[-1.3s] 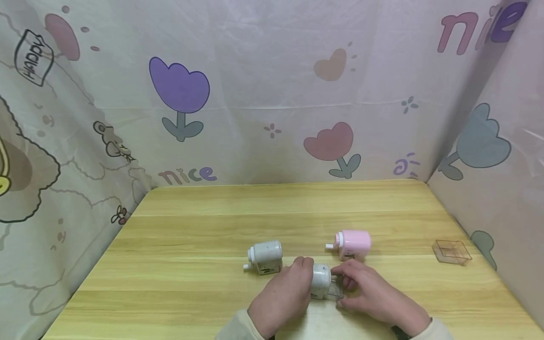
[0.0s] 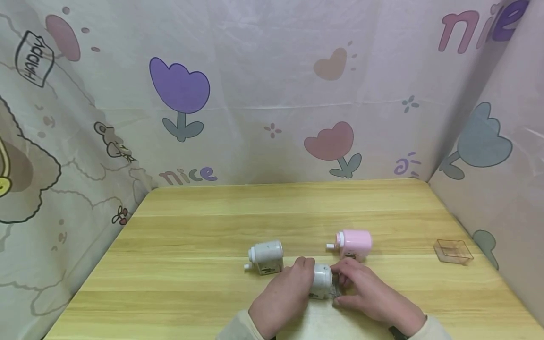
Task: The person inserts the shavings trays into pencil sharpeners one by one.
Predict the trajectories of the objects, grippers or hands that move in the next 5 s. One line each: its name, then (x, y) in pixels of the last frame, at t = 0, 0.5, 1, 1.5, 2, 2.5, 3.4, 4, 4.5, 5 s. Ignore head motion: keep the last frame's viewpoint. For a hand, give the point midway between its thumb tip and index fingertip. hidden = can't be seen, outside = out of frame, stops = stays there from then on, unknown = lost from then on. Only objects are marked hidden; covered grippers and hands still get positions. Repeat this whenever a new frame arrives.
right hand: (326, 291) (326, 289) (325, 286) (324, 286) (322, 286) (320, 287) (318, 287) (316, 285) (315, 286) (335, 281)

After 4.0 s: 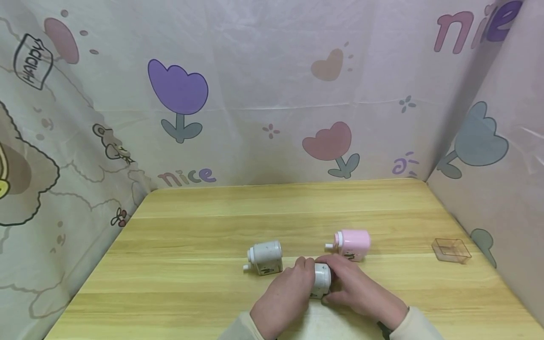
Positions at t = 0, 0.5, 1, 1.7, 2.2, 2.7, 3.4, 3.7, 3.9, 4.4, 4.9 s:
grey pencil sharpener: (319, 280) (319, 279) (314, 272) (310, 252) stops
clear pink shavings tray: (450, 250) (450, 250) (450, 250) (450, 250) (442, 248) (439, 248) (429, 251) (413, 254) (405, 262) (383, 279) (373, 284)
left hand: (300, 282) (300, 282) (299, 276) (299, 256) (300, 252) (303, 285) (302, 294) (303, 294) (303, 293) (306, 294) (326, 277)
right hand: (315, 285) (314, 286) (334, 281) (422, 235) (441, 246) (443, 249) (436, 251) (419, 256) (409, 264) (388, 285) (379, 292)

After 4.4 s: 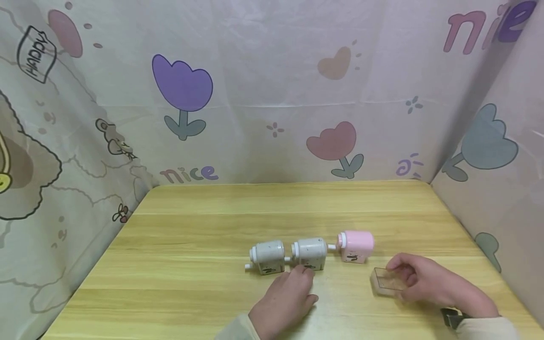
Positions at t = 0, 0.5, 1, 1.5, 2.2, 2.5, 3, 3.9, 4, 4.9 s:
pink pencil sharpener: (357, 246) (357, 246) (357, 246) (363, 245) (365, 248) (368, 249) (367, 264) (346, 284) stops
clear pink shavings tray: (388, 282) (378, 287) (376, 288) (375, 287) stops
left hand: (308, 295) (329, 279) (351, 253) (349, 245) (350, 251) (353, 253) (351, 267) (324, 289) stops
right hand: (392, 288) (382, 294) (382, 295) (381, 295) (380, 293) (380, 294) (379, 293) (381, 296) (381, 296) (377, 293)

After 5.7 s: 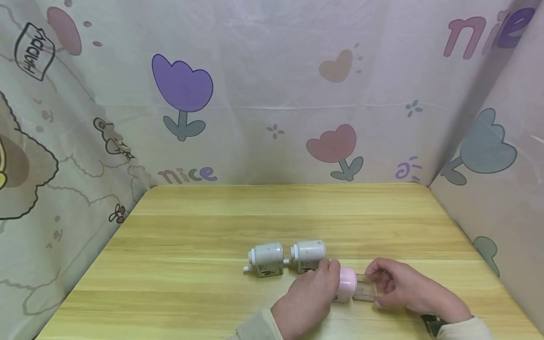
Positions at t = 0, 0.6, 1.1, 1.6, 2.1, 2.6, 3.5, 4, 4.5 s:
clear pink shavings tray: (366, 288) (362, 288) (359, 291) (357, 292) (355, 294) (353, 295) hidden hidden hidden
right hand: (368, 295) (364, 294) (359, 295) (354, 296) (351, 296) (349, 295) (343, 291) stops

